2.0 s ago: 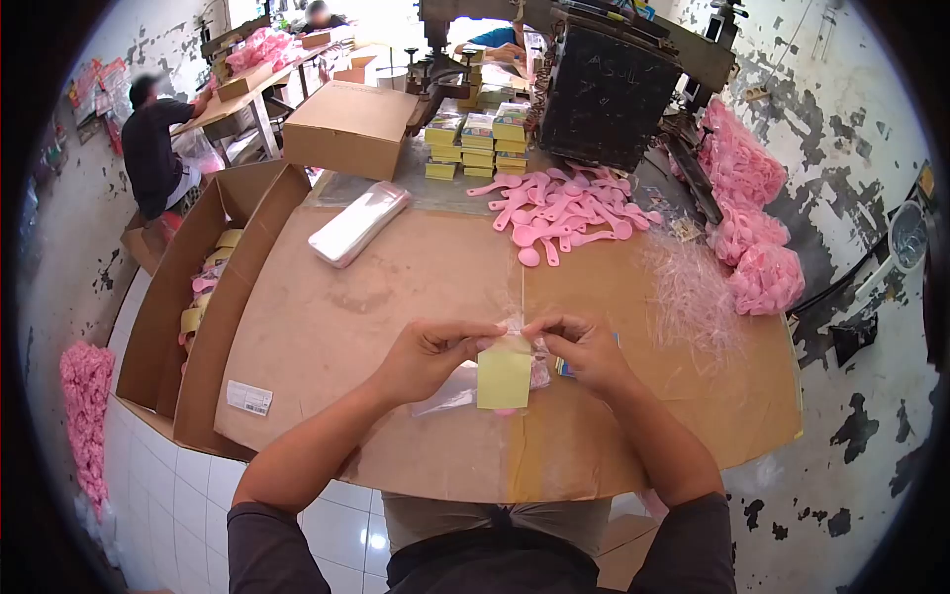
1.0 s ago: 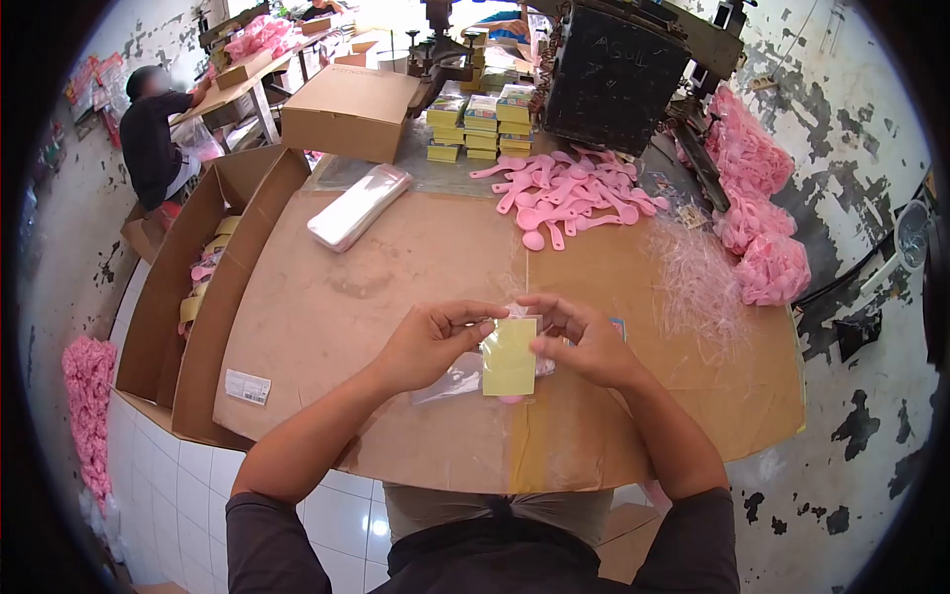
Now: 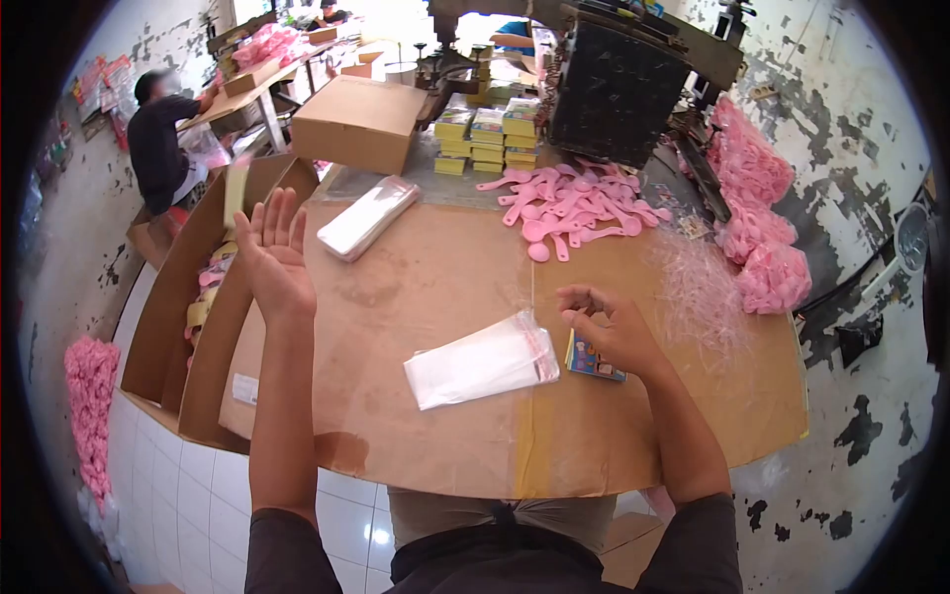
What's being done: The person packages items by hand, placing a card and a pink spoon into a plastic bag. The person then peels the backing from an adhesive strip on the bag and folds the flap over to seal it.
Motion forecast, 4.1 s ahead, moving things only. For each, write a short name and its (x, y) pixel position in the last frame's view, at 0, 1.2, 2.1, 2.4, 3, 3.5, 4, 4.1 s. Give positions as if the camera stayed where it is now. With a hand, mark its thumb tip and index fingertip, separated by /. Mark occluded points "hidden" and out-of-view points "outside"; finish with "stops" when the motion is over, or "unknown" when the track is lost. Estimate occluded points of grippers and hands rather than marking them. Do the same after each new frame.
bunch of pink plastic spoons: (570, 206) (529, 258) stops
clear self-seal plastic bag: (481, 364) (481, 364) (491, 379) (476, 381) (472, 370) (475, 379) (486, 386) (482, 388)
blue picture card with yellow back: (594, 358) (594, 358) (609, 348) (547, 340) (556, 314) (526, 359) (487, 390) (487, 387)
left hand: (237, 213)/(267, 196) (496, 356)/(490, 319) (484, 344)/(481, 337) (486, 341)/(492, 318) (498, 338)/(500, 341) (504, 358)/(505, 355) (507, 353)/(509, 351) (505, 348)/(508, 348)
right hand: (568, 315)/(563, 296) (507, 238)/(527, 209) (613, 345)/(613, 322) (556, 350)/(555, 331) (570, 326)/(576, 296) (546, 355)/(539, 324) (542, 366)/(531, 353) (555, 326)/(539, 304)

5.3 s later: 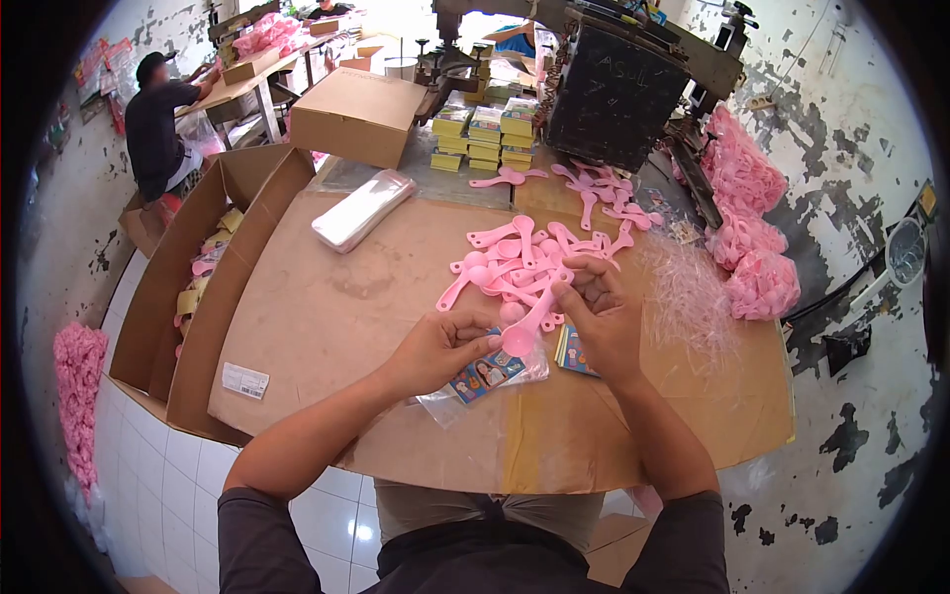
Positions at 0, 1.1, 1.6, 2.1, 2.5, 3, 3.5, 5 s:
clear self-seal plastic bag: (475, 380) (513, 350) (497, 368) (494, 378) (495, 361) (501, 360) (509, 358) (294, 162)
blue picture card with yellow back: (485, 373) (514, 355) (497, 379) (494, 384) (495, 365) (501, 363) (509, 360) (284, 166)
pink plastic spoon: (536, 316) (513, 333) (501, 359) (491, 382) (483, 397) (497, 396) (501, 401) (321, 148)
thin adhesive backing strip: hidden hidden (504, 306) (551, 291) (718, 275) hidden hidden hidden
left hand: (498, 340)/(507, 331) (503, 357)/(517, 321) (486, 332)/(500, 312) (497, 342)/(506, 309) (488, 325)/(497, 299) (488, 321)/(501, 297) (491, 325)/(502, 315) (283, 202)/(295, 178)
right hand: (560, 289)/(564, 263) (531, 325)/(531, 312) (519, 315)/(515, 293) (549, 291)/(558, 279) (729, 302)/(728, 274) (521, 349)/(513, 316) (540, 331)/(530, 319) (580, 324)/(571, 298)

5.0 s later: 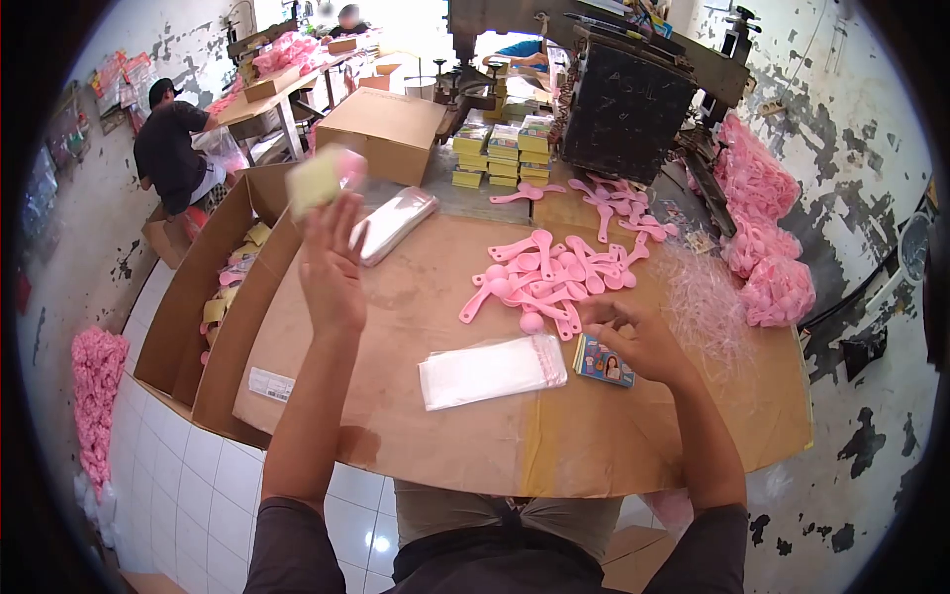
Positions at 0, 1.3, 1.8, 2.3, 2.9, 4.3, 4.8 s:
clear self-seal plastic bag: (491, 371) (498, 375) (489, 380) (485, 390) (496, 377) (521, 387) (524, 361)
blue picture card with yellow back: (606, 362) (566, 350) (563, 343) (546, 364) (503, 372) (525, 393) (523, 367)
pink plastic spoon: hidden hidden hidden hidden hidden (526, 382) (535, 350)
left hand: (314, 216)/(325, 195) (499, 346)/(495, 336) (508, 338)/(507, 315) (522, 367)/(526, 334) (516, 346)/(524, 328) (518, 354)/(535, 327) (531, 373)/(544, 330)
right hand: (594, 331)/(587, 307) (574, 358)/(569, 337) (577, 354)/(575, 322) (563, 368)/(556, 330) (553, 317)/(551, 299) (551, 365)/(540, 354) (559, 334)/(554, 319)

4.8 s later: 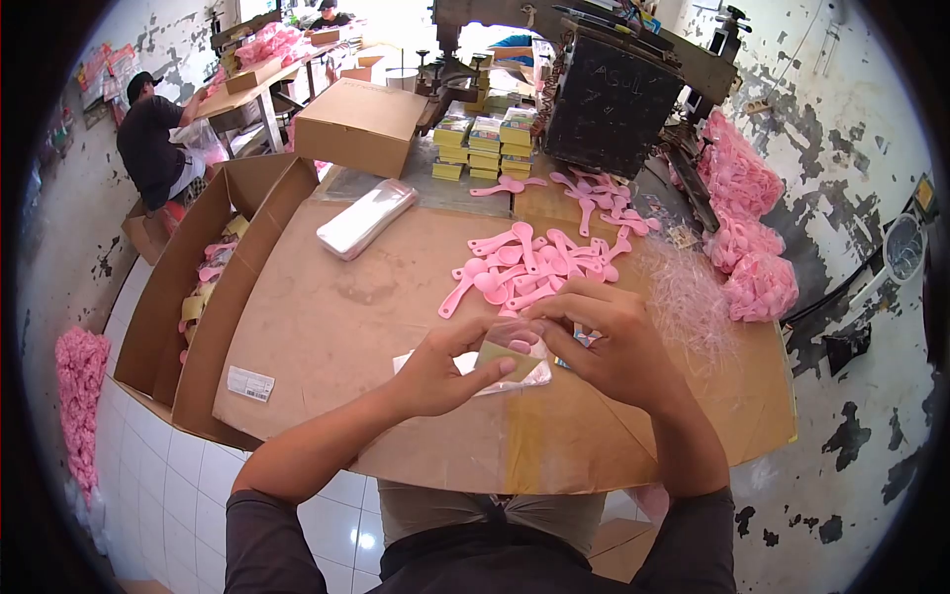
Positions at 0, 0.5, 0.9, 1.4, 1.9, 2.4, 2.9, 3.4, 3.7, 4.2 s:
clear self-seal plastic bag: (508, 358) (490, 377) (491, 389) (483, 371) (490, 370) (511, 367) stops
blue picture card with yellow back: (506, 364) (489, 385) (492, 393) (483, 375) (490, 373) (511, 370) stops
pink plastic spoon: (518, 346) (476, 413) (465, 422) (474, 409) (484, 409) (508, 404) (509, 403) (510, 404) (511, 405) (508, 411)
thin adhesive backing strip: hidden (495, 326) (508, 314) (722, 284) hidden hidden hidden hidden hidden hidden
left hand: (514, 370)/(527, 325) (496, 342)/(503, 312) (506, 362)/(509, 313) (491, 338)/(496, 307) (492, 328)/(500, 323) (499, 336)/(509, 326) (494, 337)/(502, 323) (487, 339)/(500, 329) (488, 342)/(501, 330) (482, 349)/(499, 335)
right hand: (543, 330)/(538, 314) (518, 332)/(516, 308) (515, 315)/(522, 298) (708, 292)/(710, 264) (524, 361)/(517, 320) (533, 345)/(523, 327) (537, 340)/(530, 328) (540, 342)/(532, 332) stops

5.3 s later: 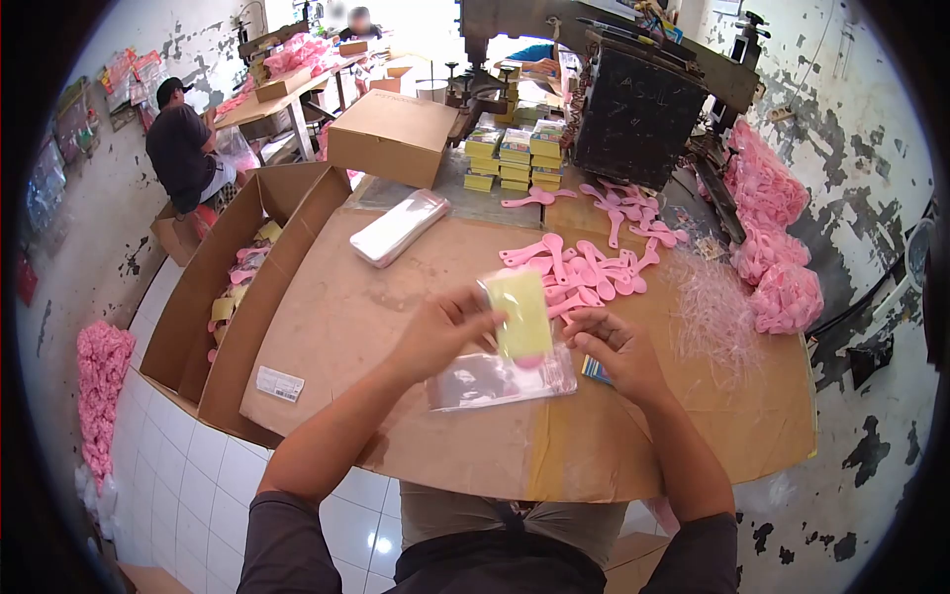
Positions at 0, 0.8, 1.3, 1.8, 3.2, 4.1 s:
clear self-seal plastic bag: (502, 380) (502, 380) (521, 369) (532, 371) (510, 381) (504, 379)
blue picture card with yellow back: (598, 370) (618, 363) (622, 354) (619, 343) (559, 356) (512, 374)
left hand: (497, 314)/(500, 307) (522, 376)/(529, 346) (514, 361)/(518, 347) (510, 362)/(519, 343) (530, 363)/(532, 359) (528, 359)/(536, 347)
right hand: (576, 341)/(568, 316) (616, 364)/(618, 341) (616, 344)/(615, 329) (606, 346)/(608, 334) (581, 363)/(566, 342) (600, 303)/(604, 298)

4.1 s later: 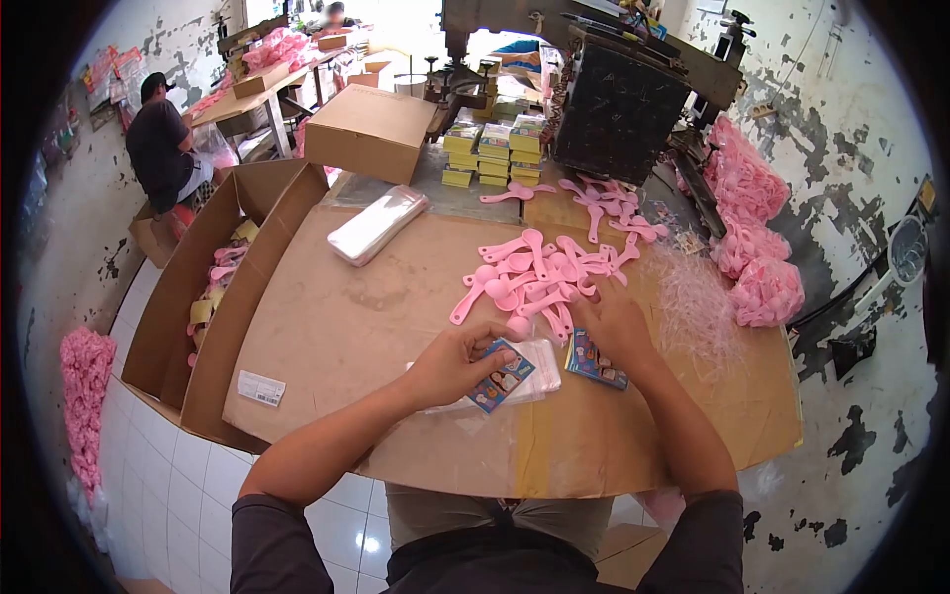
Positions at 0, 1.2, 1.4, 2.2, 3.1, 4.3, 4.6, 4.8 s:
clear self-seal plastic bag: (490, 380) (492, 392) (490, 391) (490, 382) (531, 366) (509, 378) (509, 376) (508, 370)
blue picture card with yellow back: (497, 374) (496, 390) (491, 391) (496, 381) (534, 378) (509, 383) (509, 379) (508, 373)
pink plastic spoon: hidden (550, 324) (542, 331) (487, 377) (527, 354) (509, 418) (510, 416) hidden
thin adhesive backing strip: hidden hidden hidden hidden (522, 332) (712, 289) (703, 285) (675, 281)
left hand: (511, 357)/(518, 344) (514, 352)/(521, 342) (510, 346)/(519, 335) (504, 339)/(515, 327) (514, 375)/(534, 334) (504, 338)/(509, 312) (502, 333)/(505, 307) (499, 326)/(503, 306)
right hand: (581, 299)/(585, 294) (578, 295)/(581, 284) (574, 303)/(577, 293) (555, 331)/(540, 312) (545, 332)/(542, 317) (712, 280)/(710, 273) (712, 298)/(713, 278) (684, 284)/(680, 267)

